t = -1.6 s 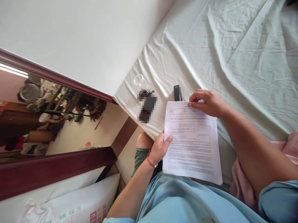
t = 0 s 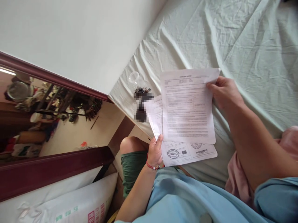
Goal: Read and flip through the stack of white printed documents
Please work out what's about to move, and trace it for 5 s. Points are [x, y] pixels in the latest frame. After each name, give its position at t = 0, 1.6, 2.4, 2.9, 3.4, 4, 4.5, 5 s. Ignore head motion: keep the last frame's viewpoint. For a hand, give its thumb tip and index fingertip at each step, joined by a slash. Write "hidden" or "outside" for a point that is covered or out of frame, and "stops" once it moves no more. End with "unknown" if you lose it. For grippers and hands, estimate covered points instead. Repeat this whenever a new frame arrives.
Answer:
stack of white printed documents: [185, 116] [191, 128] [196, 118] [198, 115] [189, 121] [186, 124] stops
right hand: [206, 85]/[202, 85] [193, 97]/[195, 95] [210, 84]/[212, 78] [212, 83]/[214, 78] [198, 89]/[201, 92] [194, 93]/[201, 95] [192, 94]/[199, 96] [191, 94]/[198, 97]

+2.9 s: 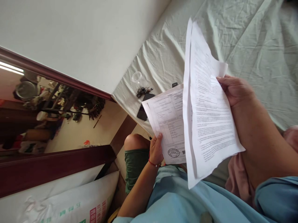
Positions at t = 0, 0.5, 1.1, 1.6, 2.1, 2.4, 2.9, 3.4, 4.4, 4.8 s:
stack of white printed documents: [199, 114] [190, 119] [187, 123] [186, 123] [186, 123] [183, 122] [182, 122] [181, 124] stops
right hand: [213, 83]/[216, 78] [200, 89]/[203, 91] [195, 92]/[202, 94] [194, 93]/[201, 96] [193, 93]/[200, 96] [193, 91]/[199, 95] [192, 90]/[197, 93] [191, 91]/[194, 95] [190, 96]/[193, 97] [191, 96]/[193, 93]

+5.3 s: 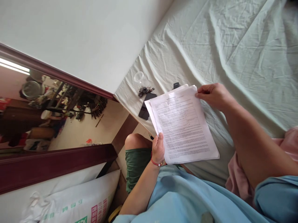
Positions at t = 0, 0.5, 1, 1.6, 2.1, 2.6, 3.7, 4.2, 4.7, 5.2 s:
stack of white printed documents: [182, 125] [182, 124] [181, 125] [190, 133] [197, 140] [202, 144] stops
left hand: [162, 132]/[168, 131] [161, 133]/[168, 132] [161, 134]/[168, 133] [169, 138]/[174, 141] [174, 141]/[178, 145] [180, 143]/[178, 150] [176, 142]/[180, 141] [177, 132]/[180, 130] stops
right hand: [196, 96]/[197, 97] [194, 93]/[195, 94] [190, 93]/[194, 95] [182, 98]/[176, 94] [182, 98]/[180, 103] [178, 105]/[178, 111] [180, 105]/[181, 111] [178, 104]/[176, 108] [178, 104]/[175, 106] [179, 106]/[178, 109]

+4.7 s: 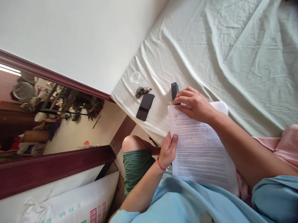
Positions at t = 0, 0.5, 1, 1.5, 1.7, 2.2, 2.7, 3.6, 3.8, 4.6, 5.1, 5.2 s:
left hand: [176, 134]/[180, 129] [175, 134]/[179, 130] [175, 134]/[179, 130] [176, 135]/[180, 132] [176, 134]/[180, 132] [175, 134]/[180, 133] [177, 136]/[179, 139] [178, 136]/[179, 139] [178, 136]/[180, 139] [177, 136]/[181, 136] stops
right hand: [176, 105]/[172, 106] [177, 107]/[176, 110] [180, 105]/[181, 109] [179, 106]/[181, 110] [179, 106]/[181, 111] [177, 107]/[175, 107] [177, 111]/[172, 110] [177, 114]/[173, 112] [176, 115]/[176, 112] [177, 107]/[177, 112] [178, 107]/[179, 109] [177, 107]/[178, 109]

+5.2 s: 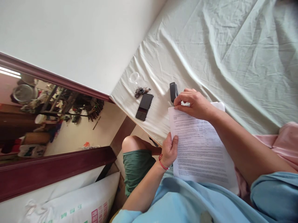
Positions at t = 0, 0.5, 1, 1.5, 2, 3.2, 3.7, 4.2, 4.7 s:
stack of white printed documents: [201, 146] [202, 146] [200, 145] [197, 143] [193, 140] [197, 135] [200, 134] stops
left hand: [176, 135]/[180, 134] [176, 135]/[180, 137] [174, 132]/[176, 136] [172, 127]/[174, 130] [169, 127]/[170, 131] [175, 121]/[176, 125] [177, 122]/[175, 130] [174, 108]/[174, 97] [171, 105]/[180, 96]
right hand: [176, 106]/[177, 108] [173, 107]/[172, 111] [180, 104]/[178, 106] [182, 101]/[181, 105] [186, 102]/[184, 102] [195, 97]/[193, 100] [198, 96]/[196, 101] stops

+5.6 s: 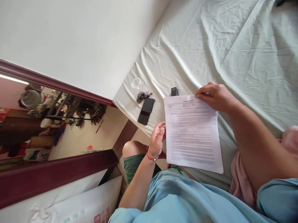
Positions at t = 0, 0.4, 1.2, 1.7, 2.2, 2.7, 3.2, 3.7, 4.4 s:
left hand: [162, 126]/[166, 124] [170, 135]/[172, 140] [166, 138]/[171, 141] stops

